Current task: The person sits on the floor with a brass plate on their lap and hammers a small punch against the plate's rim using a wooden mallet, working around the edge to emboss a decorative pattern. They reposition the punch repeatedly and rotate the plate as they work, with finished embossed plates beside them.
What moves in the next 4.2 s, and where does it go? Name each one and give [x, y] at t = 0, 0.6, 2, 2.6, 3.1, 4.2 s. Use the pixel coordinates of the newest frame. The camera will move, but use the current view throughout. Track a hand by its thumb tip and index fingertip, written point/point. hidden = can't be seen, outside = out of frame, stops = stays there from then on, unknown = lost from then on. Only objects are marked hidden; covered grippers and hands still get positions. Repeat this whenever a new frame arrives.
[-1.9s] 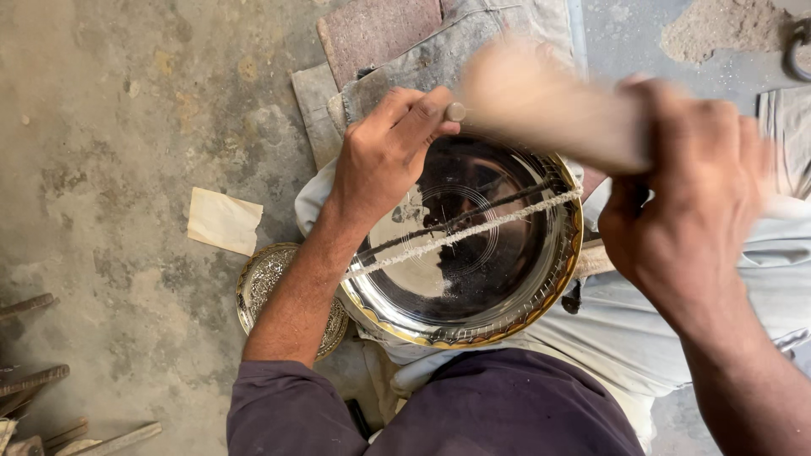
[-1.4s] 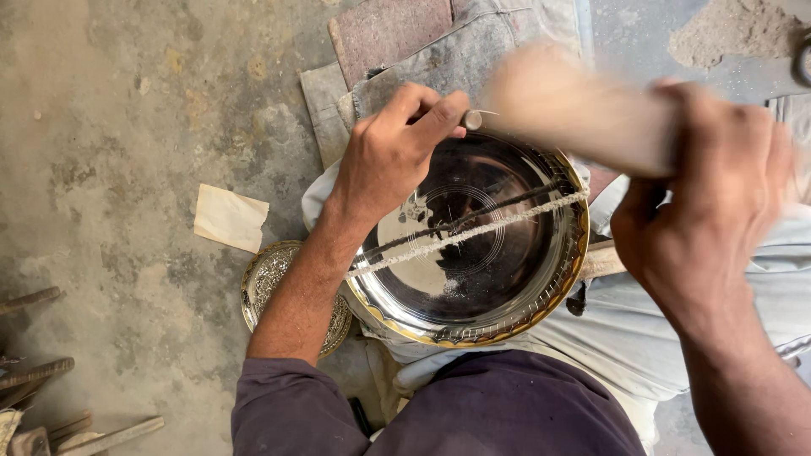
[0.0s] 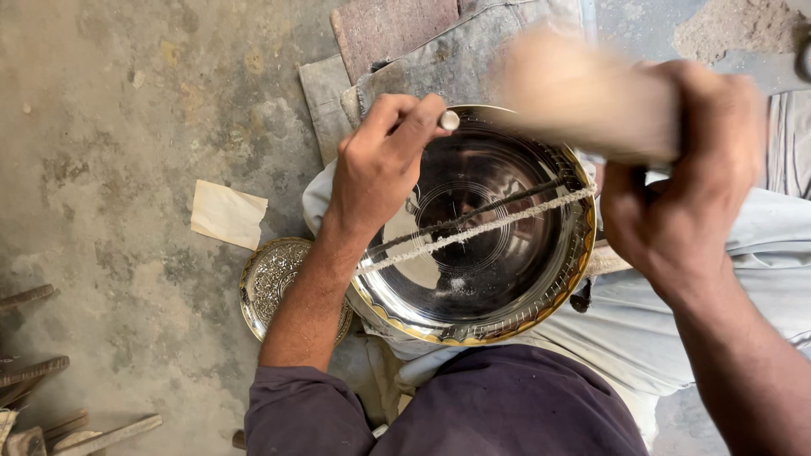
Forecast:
wooden bar mallet: [640, 114] [613, 121] [643, 191] [562, 298] [611, 285] [764, 140]
small metal punch: [447, 123] hidden [269, 226] [351, 256] [351, 266] [536, 116]
left hand: [436, 122]/[443, 106] [426, 125]/[434, 104] [307, 213]/[283, 210] [371, 262]/[355, 251] [363, 274]/[345, 255] [513, 114]/[545, 91]
right hand: [639, 137]/[649, 75] [641, 138]/[653, 77] [602, 238]/[649, 209] [526, 312]/[557, 292] [566, 307]/[591, 282] [704, 180]/[787, 133]

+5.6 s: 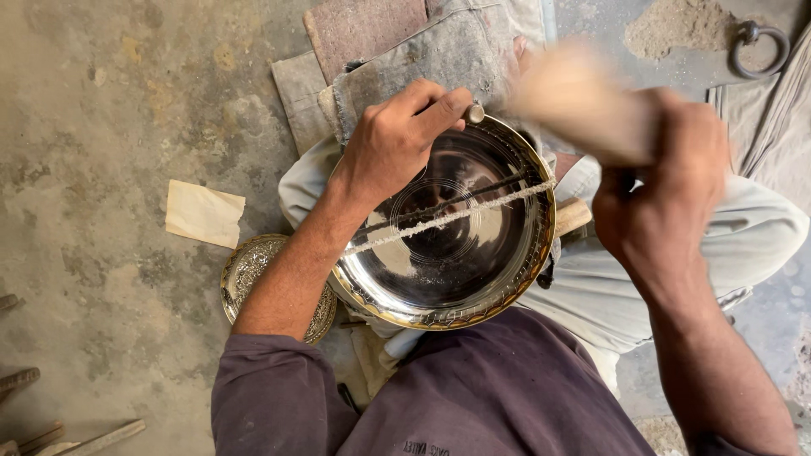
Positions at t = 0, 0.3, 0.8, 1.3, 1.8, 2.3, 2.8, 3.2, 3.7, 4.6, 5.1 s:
wooden bar mallet: [621, 124] [619, 131] [614, 127] [610, 132] [624, 105] [644, 100] [581, 116] [678, 87] [582, 100] [573, 125] [562, 102]
small metal punch: [473, 115] [470, 117] [466, 121] [455, 118] [445, 116] [437, 115] [422, 111] [429, 119] [415, 116] [404, 122] [398, 126]
left hand: [458, 116]/[473, 98] [453, 122]/[460, 96] [452, 120]/[462, 104] [438, 121]/[442, 99] [436, 121]/[440, 100] [427, 120]/[432, 100] [419, 122]/[417, 98] [415, 122]/[423, 105] [412, 125]/[408, 101] [397, 131]/[401, 106] [392, 131]/[394, 106]
right hand: [639, 153]/[649, 113] [622, 139]/[635, 98] [621, 144]/[641, 100] [607, 130]/[617, 85] [594, 127]/[631, 81] [585, 145]/[628, 87] [598, 134]/[597, 91] [585, 135]/[616, 82] [585, 134]/[595, 83] [581, 133]/[587, 83] [580, 135]/[577, 86]

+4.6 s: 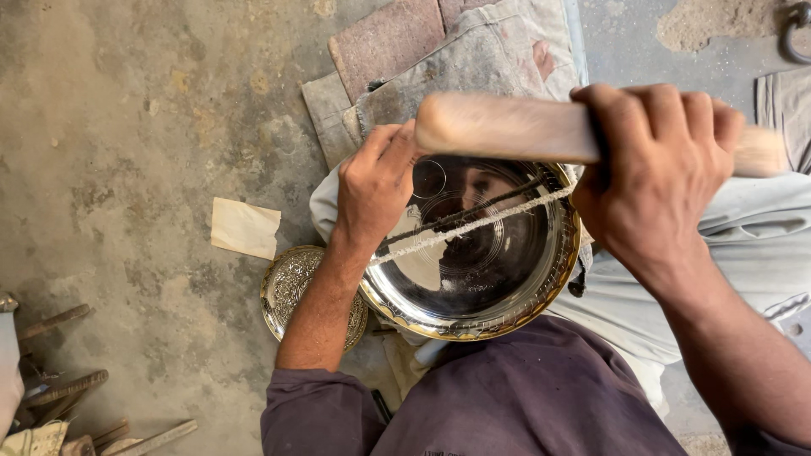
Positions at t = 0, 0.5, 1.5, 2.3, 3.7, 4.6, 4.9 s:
wooden bar mallet: [593, 134] [581, 111] [564, 128] [665, 270] [613, 310] [655, 285] [689, 254]
small metal punch: [424, 139] [418, 142] [413, 145] [312, 263] [349, 269] [419, 117] [471, 96]
left hand: [418, 147]/[420, 124] [414, 147]/[413, 125] [408, 151]/[406, 131] [322, 250]/[315, 241] [368, 272]/[361, 262] [443, 135]/[423, 100] [488, 119]/[477, 84]
right hand: [603, 141]/[605, 92] [602, 143]/[594, 96] [590, 144]/[575, 96] [656, 285]/[679, 250] [592, 261]/[593, 271] [636, 255]/[641, 234] [655, 267]/[679, 230]

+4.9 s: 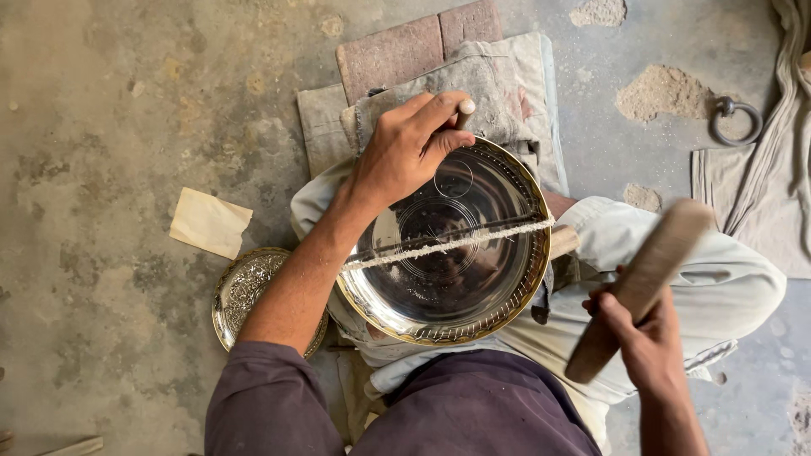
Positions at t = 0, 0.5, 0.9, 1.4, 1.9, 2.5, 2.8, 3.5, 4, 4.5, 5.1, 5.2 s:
wooden bar mallet: [636, 291] [638, 216] [622, 176] [612, 149] [666, 139] [593, 134] [600, 164] [585, 134] [589, 162] [578, 134] [579, 126] [576, 155]
small metal punch: [463, 117] [489, 142] [489, 147] [485, 136] [477, 140] [462, 128] [458, 129] [450, 130] [444, 133] [438, 136] [431, 133] [430, 134]
left hand: [475, 139]/[469, 105] [483, 149]/[493, 127] [475, 146]/[490, 133] [473, 143]/[482, 123] [461, 138]/[476, 126] [458, 141]/[462, 118] [461, 142]/[461, 117] [452, 142]/[449, 120] [436, 143]/[444, 125] [437, 147]/[436, 128] [433, 147]/[431, 124] [429, 148]/[429, 124]
right hand: [607, 300]/[628, 270] [617, 253]/[679, 201] [629, 186]/[637, 151] [610, 183]/[624, 143] [597, 176]/[644, 131] [598, 176]/[606, 125] [601, 175]/[603, 128] [599, 161]/[597, 118] [599, 159]/[592, 122] [581, 166]/[597, 117] [589, 164]/[580, 117] [588, 158]/[576, 119]

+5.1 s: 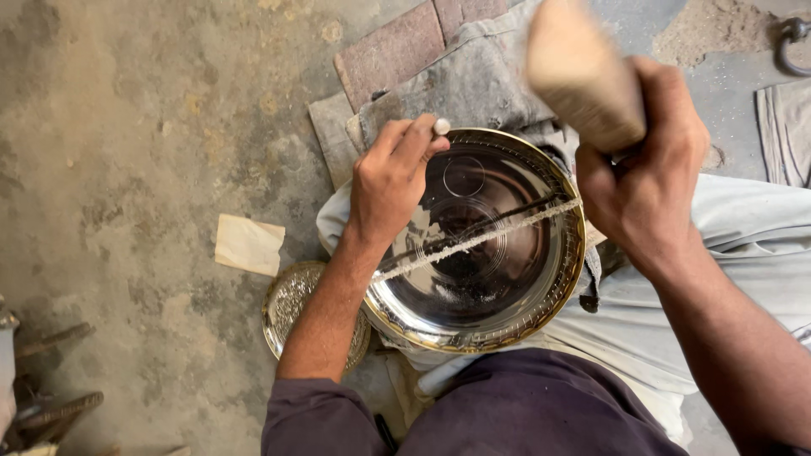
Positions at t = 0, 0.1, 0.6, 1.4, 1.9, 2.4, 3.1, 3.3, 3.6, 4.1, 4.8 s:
wooden bar mallet: [602, 95] [602, 128] [585, 96] [595, 123] [599, 92] [589, 130] [547, 113] [544, 100] [544, 106] [542, 110] [614, 310]
small metal punch: [440, 129] [439, 130] [434, 135] [429, 141] [425, 146] [415, 146] [399, 147] [393, 146] [392, 153] [396, 137] [327, 276]
left hand: [444, 143]/[438, 120] [440, 145]/[435, 121] [432, 145]/[429, 121] [425, 149]/[421, 127] [415, 152]/[416, 128] [414, 154]/[405, 130] [410, 156]/[395, 141] [405, 155]/[390, 137] [401, 160]/[389, 144] [404, 149]/[391, 133] [347, 277]/[334, 263]
right hand: [620, 135]/[601, 85] [618, 129]/[597, 88] [610, 130]/[590, 90] [592, 114]/[579, 78] [587, 134]/[580, 80] [587, 139]/[573, 91] [561, 110]/[543, 91] [574, 141]/[555, 87] [573, 119]/[552, 85] [570, 128]/[543, 86] [624, 275]/[635, 252]

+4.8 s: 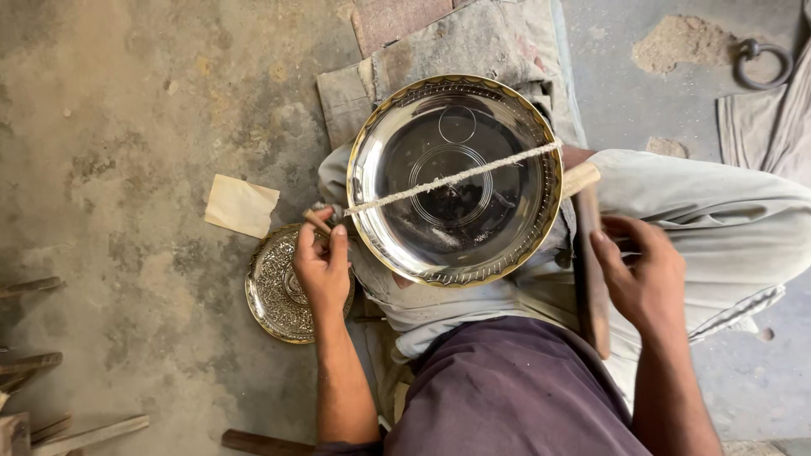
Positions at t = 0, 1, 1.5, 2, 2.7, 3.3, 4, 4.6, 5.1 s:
wooden bar mallet: [592, 272] [592, 272] [585, 279] [660, 228] [615, 103] [609, 98] [607, 103] [611, 99] [601, 83]
small metal punch: [322, 225] [344, 217] [312, 150] [472, 70] [497, 87] [487, 82] [482, 88] [478, 94] [466, 86]
left hand: [341, 228]/[331, 214] [354, 225]/[350, 211] [340, 151]/[324, 139] [482, 90]/[481, 56] [481, 93]/[499, 71] [480, 92]/[489, 68] [475, 96]/[477, 70] [464, 93]/[481, 75] [466, 98]/[466, 72]
right hand: [596, 237]/[607, 220] [499, 276]/[496, 311] [574, 246]/[580, 230] [607, 252]/[651, 228] [634, 141]/[643, 88] [633, 139]/[642, 80] [619, 126]/[617, 75] [630, 122]/[624, 79] [620, 122]/[612, 67]

